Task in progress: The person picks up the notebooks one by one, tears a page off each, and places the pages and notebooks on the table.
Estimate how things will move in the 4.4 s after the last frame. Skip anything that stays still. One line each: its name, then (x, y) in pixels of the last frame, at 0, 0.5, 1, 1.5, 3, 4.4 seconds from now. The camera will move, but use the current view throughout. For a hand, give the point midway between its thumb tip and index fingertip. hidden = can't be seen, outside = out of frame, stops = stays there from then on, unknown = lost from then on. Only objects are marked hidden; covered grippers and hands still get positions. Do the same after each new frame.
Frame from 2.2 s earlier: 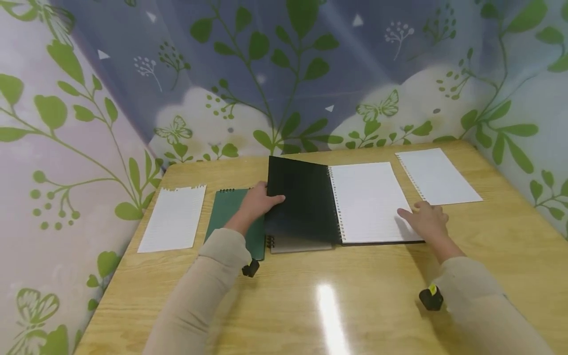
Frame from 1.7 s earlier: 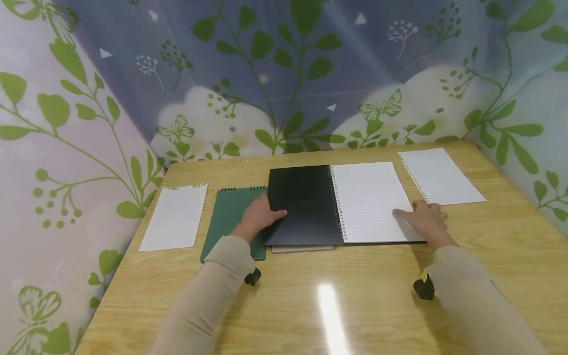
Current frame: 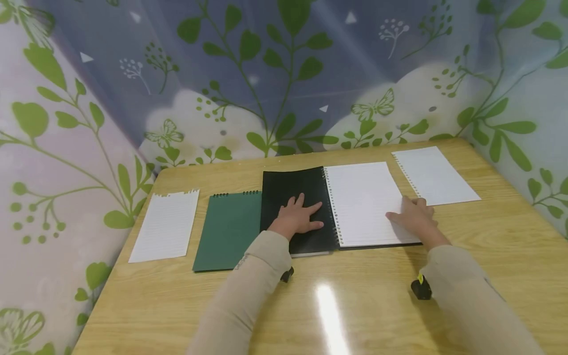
right hand: (390, 204) (390, 207) (390, 204) (393, 194) (392, 190) (388, 195)

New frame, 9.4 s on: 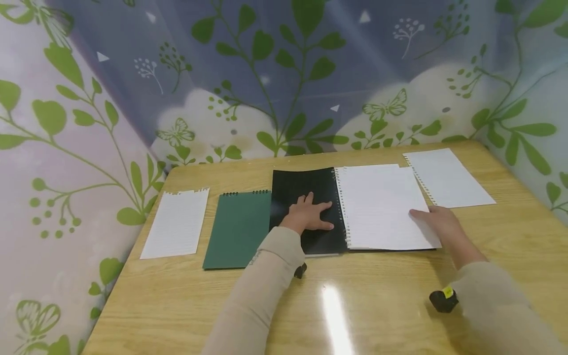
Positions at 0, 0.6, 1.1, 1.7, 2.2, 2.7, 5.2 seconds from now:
right hand: (413, 208) (411, 220) (413, 217) (414, 218) (415, 217) (419, 215) unknown

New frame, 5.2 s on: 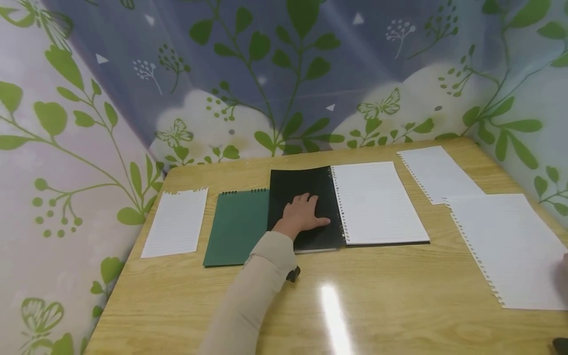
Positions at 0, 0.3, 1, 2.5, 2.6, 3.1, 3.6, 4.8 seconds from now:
black spiral notebook: (337, 206) (338, 206) (337, 205) (361, 202) (362, 201) (370, 199) (371, 195) (375, 197)
left hand: (321, 206) (291, 199) (274, 203) (324, 168) (327, 170) (345, 181) (354, 197) unknown

